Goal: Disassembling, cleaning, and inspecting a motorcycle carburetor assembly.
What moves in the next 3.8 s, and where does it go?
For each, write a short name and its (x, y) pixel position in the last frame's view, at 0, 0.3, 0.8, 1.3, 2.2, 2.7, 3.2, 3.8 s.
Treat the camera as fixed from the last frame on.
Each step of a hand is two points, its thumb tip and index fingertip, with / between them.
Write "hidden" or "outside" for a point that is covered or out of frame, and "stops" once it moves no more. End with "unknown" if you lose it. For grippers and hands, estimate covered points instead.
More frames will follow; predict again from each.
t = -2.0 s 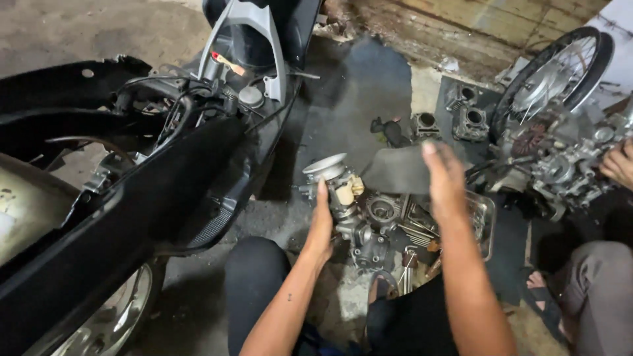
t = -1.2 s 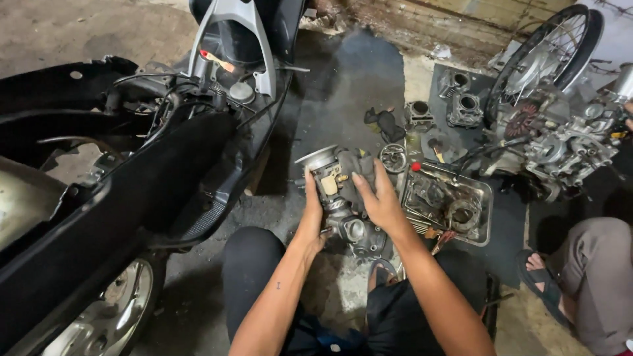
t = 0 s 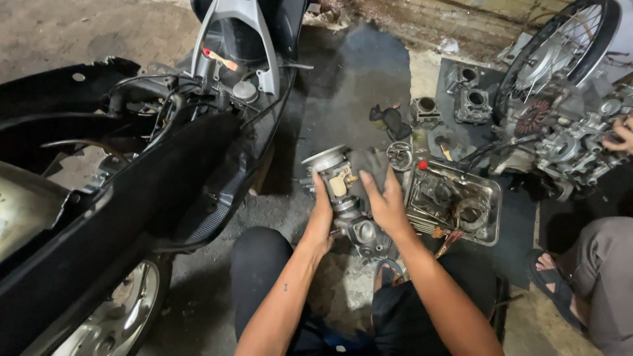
grey cleaning rag: (370, 172) (373, 168) (351, 182) (377, 168) (363, 175) (379, 174) (390, 167) (362, 182)
left hand: (315, 158)/(339, 178) (319, 162)/(339, 180) (325, 173)/(335, 194) (331, 174)/(339, 196) (333, 177)/(338, 193) (320, 178)/(346, 189) (321, 183)/(353, 187) (311, 168)/(330, 181)
right hand: (363, 174)/(363, 158) (379, 162)/(376, 149) (340, 186)/(352, 161) (372, 146)/(379, 147) (352, 173)/(361, 163) (367, 168)/(378, 155) (381, 153)/(389, 150) (352, 183)/(354, 171)

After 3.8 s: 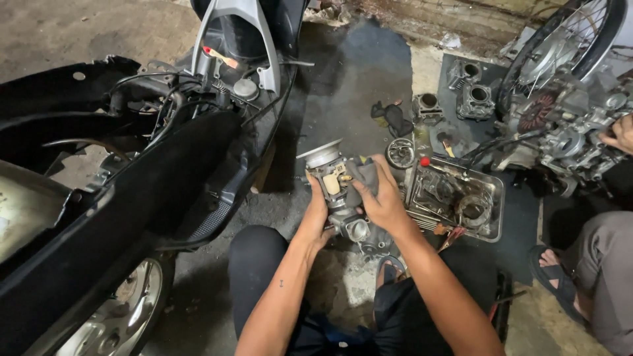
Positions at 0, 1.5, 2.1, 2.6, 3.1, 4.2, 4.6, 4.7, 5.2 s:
grey cleaning rag: (363, 178) (375, 171) (369, 176) (375, 181) (364, 168) (367, 171) (381, 175) (378, 175) (368, 174)
left hand: (311, 165)/(331, 177) (325, 169)/(333, 183) (351, 186)/(335, 190) (344, 183)/(332, 184) (337, 176)/(333, 186) (341, 180)/(334, 191) (326, 167)/(344, 186) (323, 165)/(345, 184) (316, 151)/(330, 175)
right hand: (353, 179)/(355, 167) (371, 154)/(375, 156) (367, 168)/(364, 161) (380, 142)/(368, 157) (348, 173)/(361, 155) (357, 169)/(359, 162) (385, 149)/(384, 153) (379, 148)/(387, 146) (375, 156)/(380, 151)

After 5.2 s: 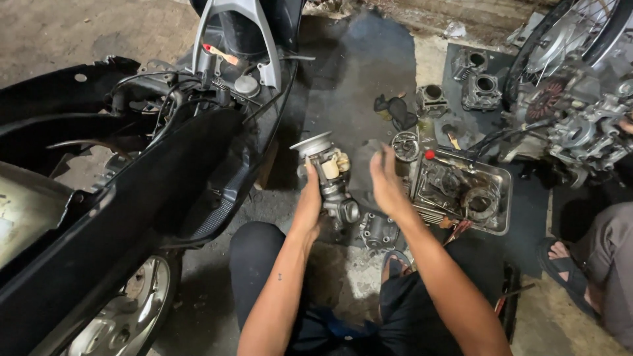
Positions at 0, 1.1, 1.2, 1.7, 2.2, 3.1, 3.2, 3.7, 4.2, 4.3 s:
carburetor with silver velocity stack: (327, 173) (326, 173) (329, 173) (321, 171) (320, 171) (327, 180) (328, 180) (326, 179) (333, 187) (333, 189)
grey cleaning rag: (368, 168) (366, 185) (365, 184) (360, 194) (344, 188) (369, 177) (368, 176) (366, 180) (373, 175) (372, 176)
left hand: (313, 147)/(329, 170) (300, 156)/(339, 168) (307, 157)/(339, 170) (317, 163)/(332, 179) (326, 170)/(324, 177) (318, 164)/(338, 187) (317, 166)/(338, 189) (309, 166)/(339, 177) (317, 174)/(347, 181) (315, 177)/(347, 184)
right hand: (374, 149)/(380, 144) (358, 172)/(357, 161) (357, 171)/(358, 162) (353, 183)/(352, 173) (341, 187)/(338, 178) (367, 163)/(363, 149) (364, 167)/(360, 150) (360, 173)/(356, 159) (364, 174)/(365, 155) (362, 177)/(360, 159)

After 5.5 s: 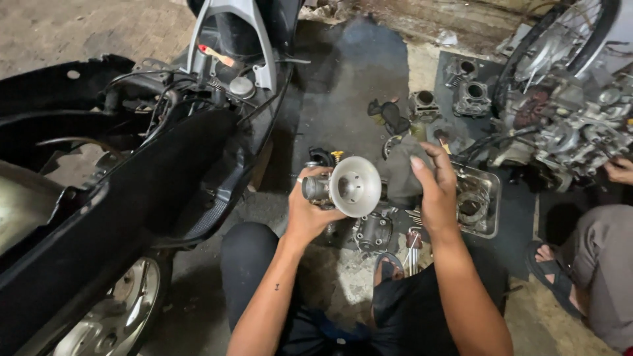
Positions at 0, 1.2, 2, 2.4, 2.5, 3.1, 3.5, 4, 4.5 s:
carburetor with silver velocity stack: (343, 188) (335, 175) (322, 174) (298, 176) (293, 178) (250, 203) (227, 232) (217, 247) (224, 235)
grey cleaning rag: (404, 172) (357, 210) (346, 210) (338, 209) (336, 208) (313, 214) (295, 219) (292, 218) (288, 219)
left hand: (357, 209)/(331, 173) (351, 199)/(318, 169) (342, 198)/(308, 170) (321, 197)/(286, 173) (318, 199)/(281, 176) (278, 222)/(246, 207) (254, 255)/(217, 232) (246, 269)/(202, 244) (253, 256)/(217, 238)
right hand: (409, 159)/(412, 145) (363, 176)/(353, 180) (355, 176)/(346, 178) (344, 166)/(334, 167) (338, 168)/(331, 168) (308, 172)/(296, 172) (289, 181)/(276, 181) (273, 184)/(259, 187) (278, 180)/(264, 180)

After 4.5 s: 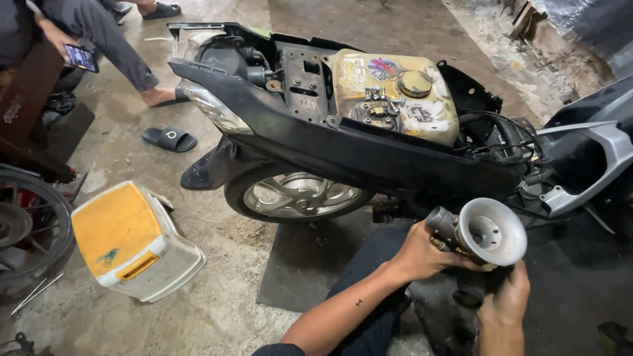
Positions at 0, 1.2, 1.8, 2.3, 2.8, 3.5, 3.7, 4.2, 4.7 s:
carburetor with silver velocity stack: (478, 235) (482, 234) (484, 232) (483, 235) (495, 243) (494, 245) (513, 259) (550, 311) (560, 314)
grey cleaning rag: (477, 283) (494, 291) (496, 290) (562, 280) (566, 40) (450, 133) (557, 142) (525, 199) outside
left hand: (478, 266)/(465, 231) (479, 265)/(476, 242) (479, 259)/(479, 241) (479, 244)/(477, 247) (495, 248)/(493, 257) (503, 259)/(504, 258) (514, 263)/(517, 271) (542, 296)/(538, 313) (570, 312)/(573, 331)
right hand: (513, 257)/(501, 245) (529, 263)/(510, 244) (526, 263)/(511, 241) (602, 273)/(603, 257) (519, 93)/outside (486, 142)/(467, 103) (597, 159)/(596, 106) (578, 214)/(549, 153) outside

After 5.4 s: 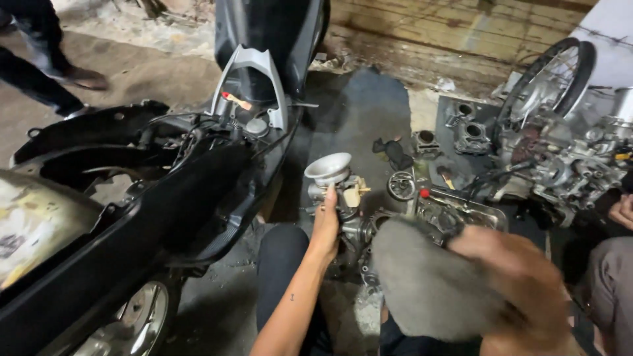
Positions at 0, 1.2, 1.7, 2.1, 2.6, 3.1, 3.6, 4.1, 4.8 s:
carburetor with silver velocity stack: (338, 194) (347, 197) (347, 199) stops
grey cleaning rag: (430, 280) (379, 208) (380, 207) (382, 209) (381, 208) (383, 202) (380, 202) (384, 197) (386, 201)
left hand: (331, 190)/(354, 192) (338, 183)/(349, 188) (339, 188)/(343, 186) (339, 191)/(343, 188) (339, 191)/(347, 189) (341, 192)/(359, 198) (342, 190)/(355, 196) (346, 196)/(360, 205) (345, 192)/(350, 199)
right hand: (475, 316)/(483, 251) (376, 198)/(377, 197) (380, 198)/(381, 196) (380, 199)/(379, 197) (378, 200)/(379, 195) (381, 194)/(377, 189) (379, 196)/(376, 193) (382, 196)/(378, 185) (386, 198)/(385, 185)

